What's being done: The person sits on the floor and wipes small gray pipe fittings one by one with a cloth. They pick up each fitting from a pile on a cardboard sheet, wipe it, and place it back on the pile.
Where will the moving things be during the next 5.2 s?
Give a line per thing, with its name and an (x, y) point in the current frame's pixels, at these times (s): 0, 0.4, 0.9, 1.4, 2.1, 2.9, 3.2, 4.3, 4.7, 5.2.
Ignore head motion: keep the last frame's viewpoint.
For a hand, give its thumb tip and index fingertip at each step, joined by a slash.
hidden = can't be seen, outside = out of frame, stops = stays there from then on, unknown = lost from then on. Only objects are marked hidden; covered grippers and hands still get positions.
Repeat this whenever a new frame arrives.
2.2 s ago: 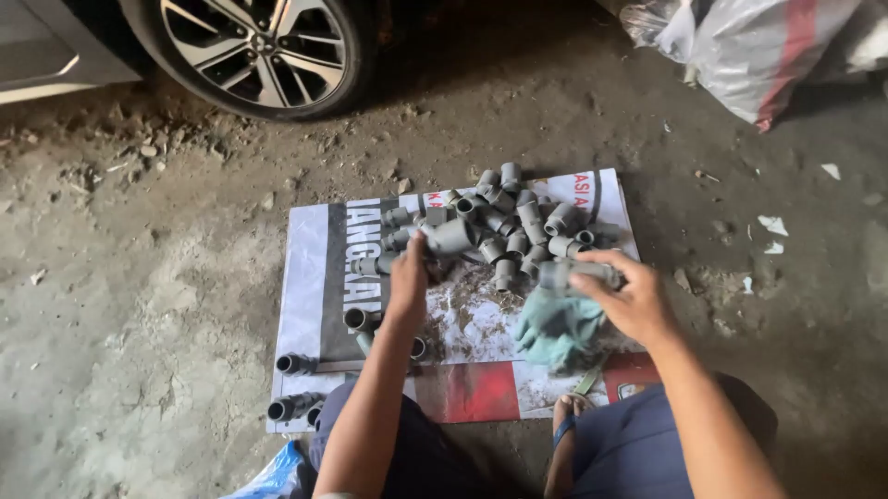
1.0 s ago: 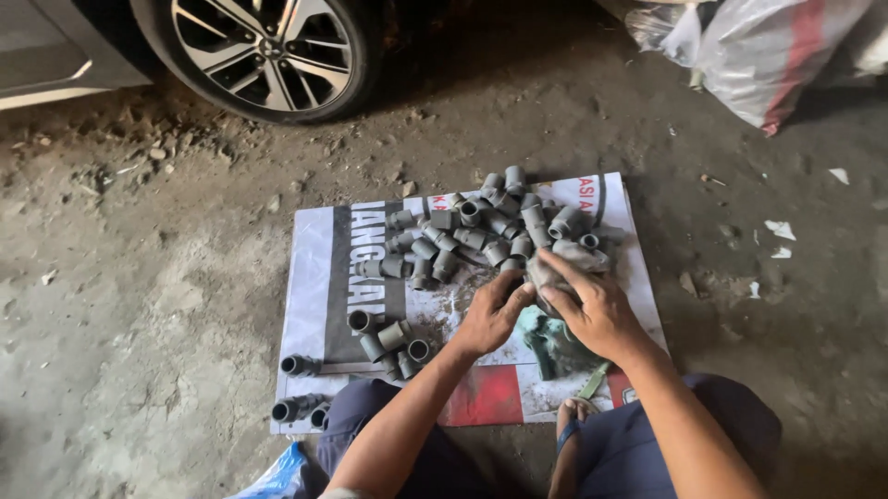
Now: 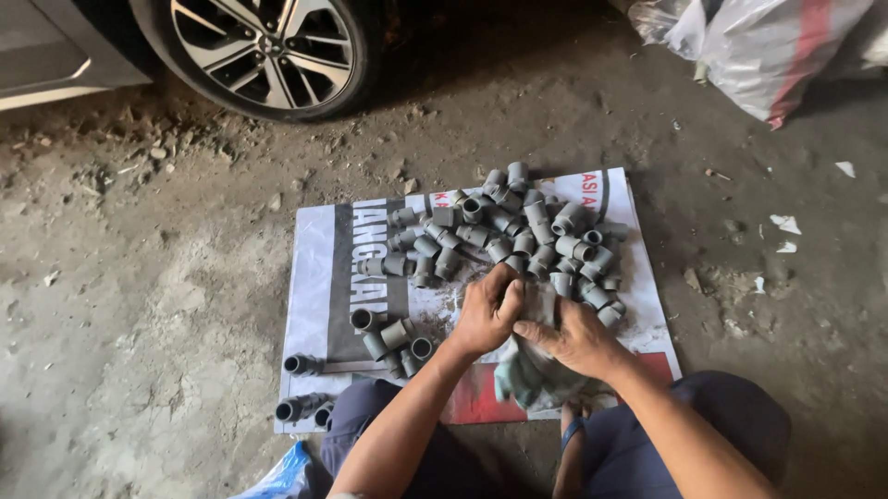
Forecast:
teal and white cloth: (534, 358) (551, 323) (535, 356) (595, 315) (522, 322) (493, 303) (489, 322) (479, 326) (525, 366) (500, 300)
large gray pipe fitting: (516, 298) (501, 295) (515, 299) (503, 284) (493, 283) (451, 264) (451, 265) (449, 262) (472, 287) (468, 272)
left hand: (518, 283)/(520, 285) (488, 264)/(490, 280) (509, 276)/(514, 288) (475, 253)/(488, 269) (496, 252)/(510, 252) (477, 254)/(481, 248) (476, 256)/(477, 249) (464, 250)/(463, 248) (471, 272)/(495, 234) (486, 258)/(498, 242)
right hand: (506, 324)/(525, 319) (555, 312)/(571, 325) (519, 301)/(531, 303) (569, 304)/(572, 296) (525, 338)/(536, 332) (506, 267)/(514, 268) (502, 291)/(506, 283) (481, 314)/(500, 289) (548, 302)/(555, 295) (501, 270)/(509, 271)

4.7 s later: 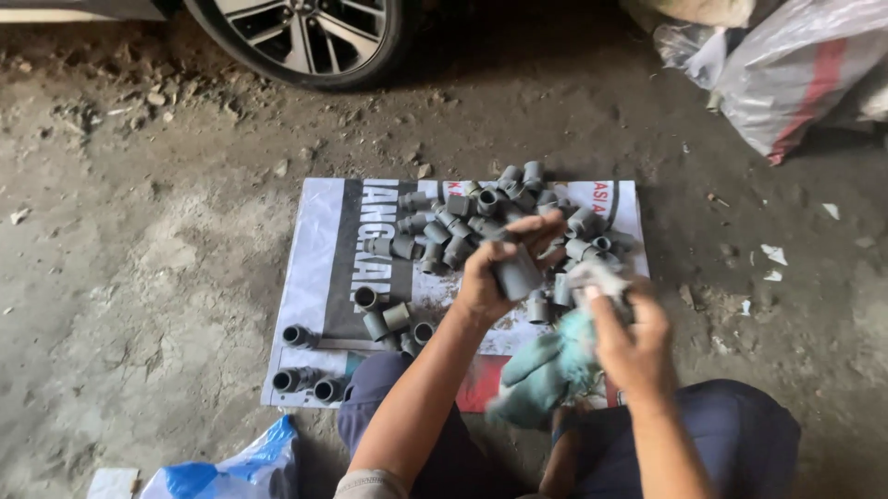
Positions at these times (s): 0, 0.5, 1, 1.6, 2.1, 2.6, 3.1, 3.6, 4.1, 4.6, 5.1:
teal and white cloth: (558, 353) (533, 287) (515, 293) (517, 303) (523, 320) (516, 340) (512, 342) (562, 333) (514, 342) (521, 336) (518, 328)
large gray pipe fitting: (512, 270) (503, 256) (494, 252) (489, 249) (508, 263) (499, 255) (495, 253) (541, 260) (515, 263) (507, 255) (496, 251)
left hand: (513, 255)/(542, 221) (525, 244)/(536, 231) (510, 230)/(515, 240) (515, 223)/(516, 231) (507, 226)/(529, 227) (522, 248)/(527, 229) (516, 242)/(521, 233) (523, 232)/(540, 223) (542, 258)/(544, 239) (540, 240)/(535, 244) (523, 232)/(516, 237)
right hand: (588, 292)/(594, 287) (538, 258)/(545, 260) (521, 270)/(519, 270) (522, 270)/(517, 285) (535, 296)/(530, 306) (515, 289)/(526, 288) (519, 310)/(514, 290) (620, 275)/(615, 275) (547, 278)/(538, 275) (536, 280)/(534, 271) (539, 256)/(540, 246)

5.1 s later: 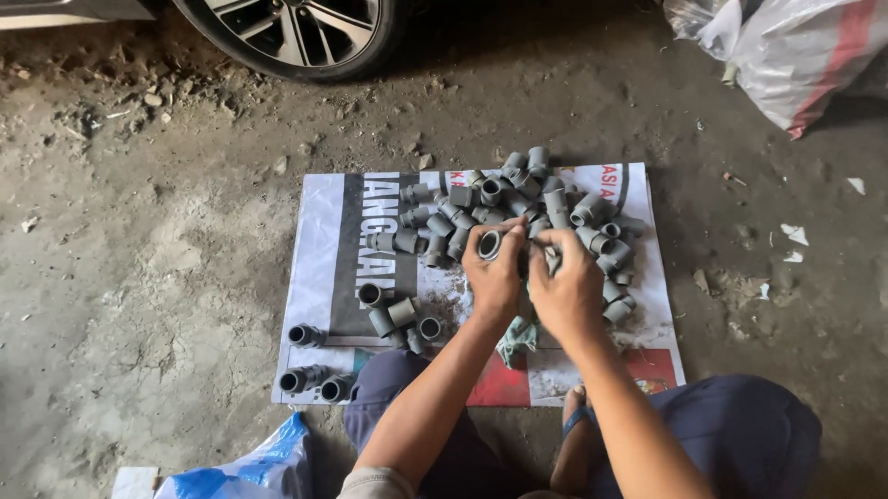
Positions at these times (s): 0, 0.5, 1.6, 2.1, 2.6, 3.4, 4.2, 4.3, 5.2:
teal and white cloth: (520, 327) (514, 330) (566, 340) (566, 336) (582, 312) (569, 312) (569, 312) (566, 317) (575, 327)
large gray pipe fitting: (495, 248) (490, 247) (512, 258) (538, 274) (566, 266) (545, 280) (561, 280) (557, 280) (551, 283)
left hand: (523, 227)/(516, 233) (514, 225)/(509, 231) (498, 230)/(514, 227) (532, 240)/(534, 251) (569, 260)/(548, 255) (531, 266)/(547, 272) (556, 264)/(569, 257) (551, 263)/(567, 257) (541, 255)/(562, 263)
right hand: (540, 251)/(541, 241) (534, 254)/(534, 254) (599, 287)/(589, 285) (582, 280)/(581, 278) (587, 271)/(590, 289) (554, 281)/(563, 284) (568, 259)/(569, 285) (564, 280)/(568, 284) (577, 291)/(579, 295)

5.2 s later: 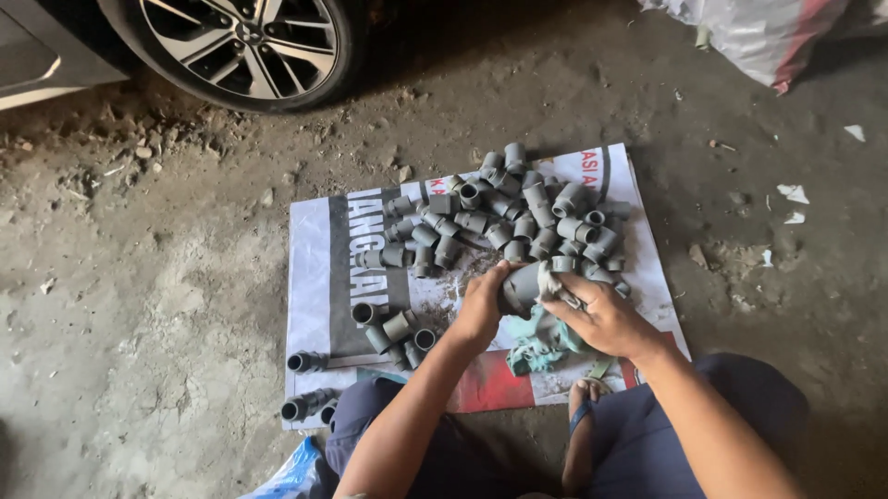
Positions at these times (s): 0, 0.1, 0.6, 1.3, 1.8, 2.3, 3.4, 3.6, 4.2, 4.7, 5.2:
teal and white cloth: (541, 330) (540, 331) (537, 323) (537, 329) (537, 331) (534, 329) (548, 321) (540, 318) (548, 306) (549, 306) (539, 310)
left hand: (507, 259)/(532, 263) (508, 259)/(531, 266) (510, 265)/(533, 273) (525, 267)/(539, 294) (518, 266)/(537, 278) (513, 270)/(535, 277) (499, 258)/(507, 281) (514, 262)/(529, 281) (519, 275)/(526, 288) (524, 278)/(526, 290) (498, 259)/(506, 279)
right hand: (538, 293)/(543, 296) (533, 291)/(540, 297) (531, 284)/(542, 302) (516, 300)/(530, 303) (510, 300)/(528, 307) (515, 303)/(530, 298) (544, 285)/(548, 296) (525, 298)/(530, 307) (543, 275)/(543, 297) (551, 269)/(543, 286) (551, 275)/(541, 307)

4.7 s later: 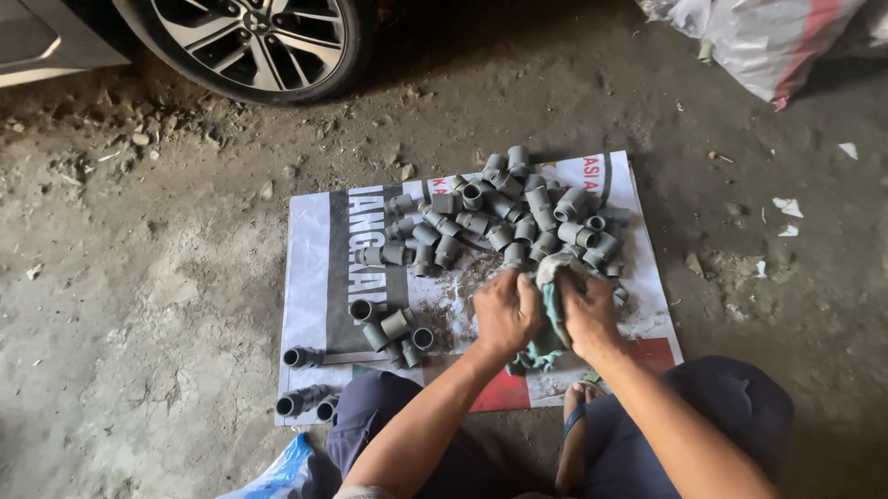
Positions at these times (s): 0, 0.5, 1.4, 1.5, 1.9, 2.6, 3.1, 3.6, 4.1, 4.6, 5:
teal and white cloth: (549, 308) (540, 311) (551, 316) (552, 319) (598, 299) (538, 338) (579, 329) (546, 342) (564, 337) (553, 337) (561, 337)
large gray pipe fitting: (534, 291) (518, 285) (536, 287) (533, 284) (519, 264) (530, 296) (523, 285) (543, 281) (547, 282) (545, 273) (544, 284)
left hand: (526, 279)/(527, 291) (500, 259)/(507, 279) (535, 283)/(528, 282) (534, 281)/(528, 278) (483, 247)/(497, 248) (518, 281)/(520, 288) (487, 260)/(504, 269) (509, 276)/(517, 273) (551, 300)/(548, 255) (552, 291)/(543, 250) (559, 307)/(547, 259)
right hand: (553, 270)/(544, 288) (553, 277)/(542, 308) (565, 269)/(548, 271) (555, 260)/(546, 253) (634, 242)/(622, 220) (535, 288)/(536, 308) (617, 257)/(600, 293) (535, 296)/(544, 283) (563, 270)/(567, 266) (544, 288)/(557, 260) (547, 287)/(560, 236)

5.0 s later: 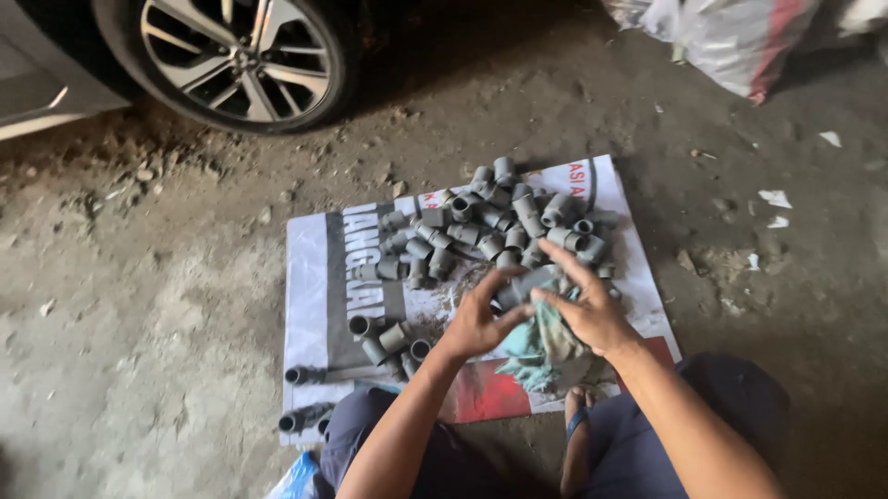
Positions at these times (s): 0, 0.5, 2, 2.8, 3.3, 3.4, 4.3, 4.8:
teal and white cloth: (544, 338) (542, 345) (536, 362) hidden hidden hidden (671, 286) (695, 275)
large gray pipe fitting: (524, 287) (533, 283) (510, 286) (226, 359) (287, 378) (289, 374) (292, 370) (294, 368)
left hand: (539, 309)/(527, 263) (518, 306)/(518, 252) (536, 299)/(522, 285) (246, 362)/(219, 361) (295, 376)/(285, 371) (296, 373)/(287, 371) (298, 316)/(301, 339) (492, 293)/(489, 309)
right hand: (528, 290)/(538, 240) (526, 292)/(539, 251) (516, 308)/(513, 271) unknown

